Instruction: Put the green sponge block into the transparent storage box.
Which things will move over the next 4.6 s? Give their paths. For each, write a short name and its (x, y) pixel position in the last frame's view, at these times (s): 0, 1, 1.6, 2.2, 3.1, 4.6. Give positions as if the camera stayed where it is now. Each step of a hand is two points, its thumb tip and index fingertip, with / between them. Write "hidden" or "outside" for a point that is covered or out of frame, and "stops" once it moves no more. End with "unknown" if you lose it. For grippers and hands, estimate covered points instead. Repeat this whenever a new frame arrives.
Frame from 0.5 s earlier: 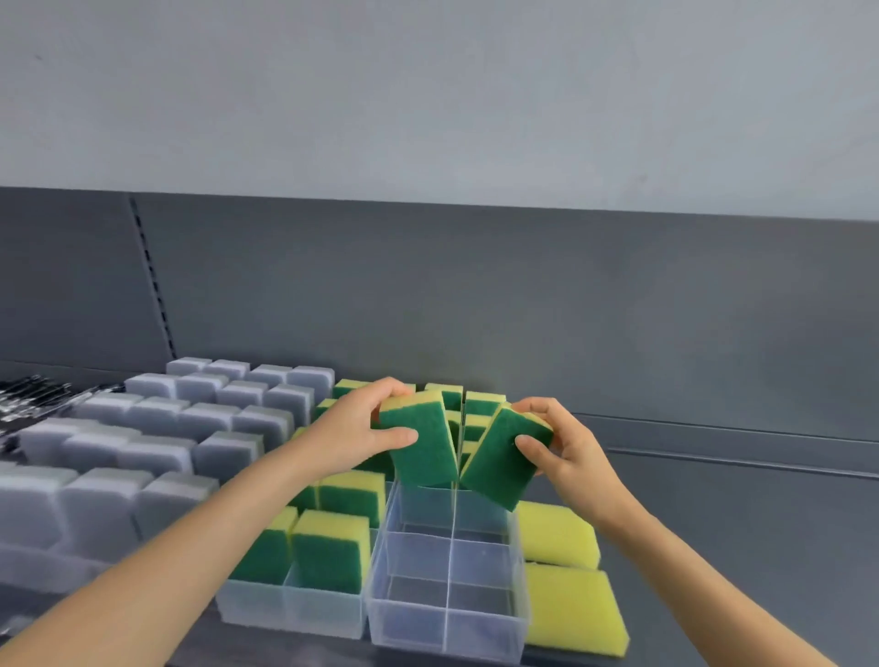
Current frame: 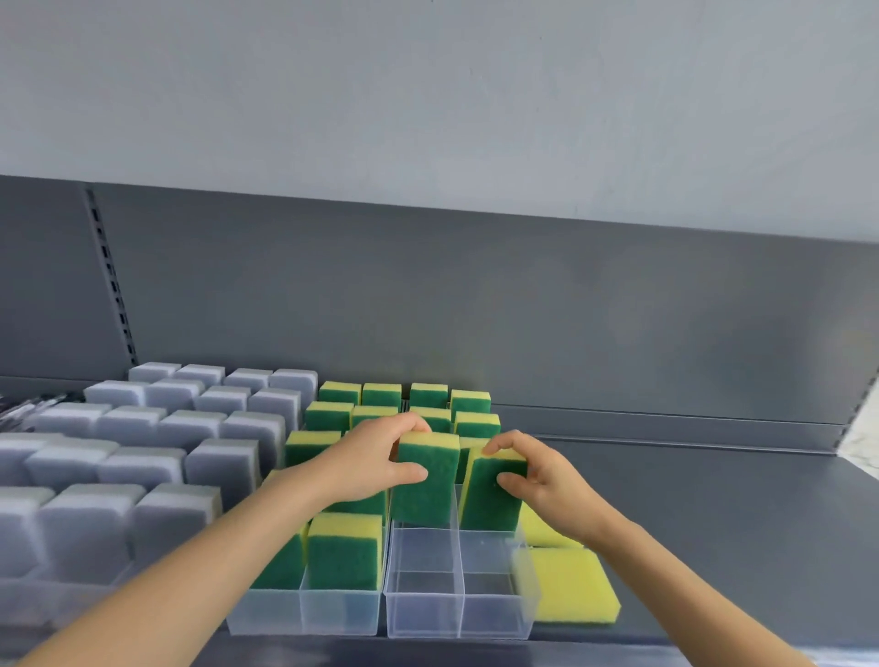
green and yellow sponge: (426, 479) (436, 500) stops
green and yellow sponge: (543, 529) (543, 529) (543, 529) (551, 531) (578, 512) (430, 520)
green and yellow sponge: (570, 584) (570, 584) (570, 584) (699, 557) (705, 527) (514, 539)
left hand: (431, 465)/(437, 424) (457, 494)/(449, 451) (580, 504)/(581, 472) (595, 548)/(594, 504) (617, 516)/(615, 484) (426, 504)/(445, 459)
right hand: (499, 469)/(484, 454) (535, 503)/(520, 457) (598, 609)/(573, 548) (728, 578)/(706, 541) (696, 550)/(692, 512) (530, 523)/(523, 501)

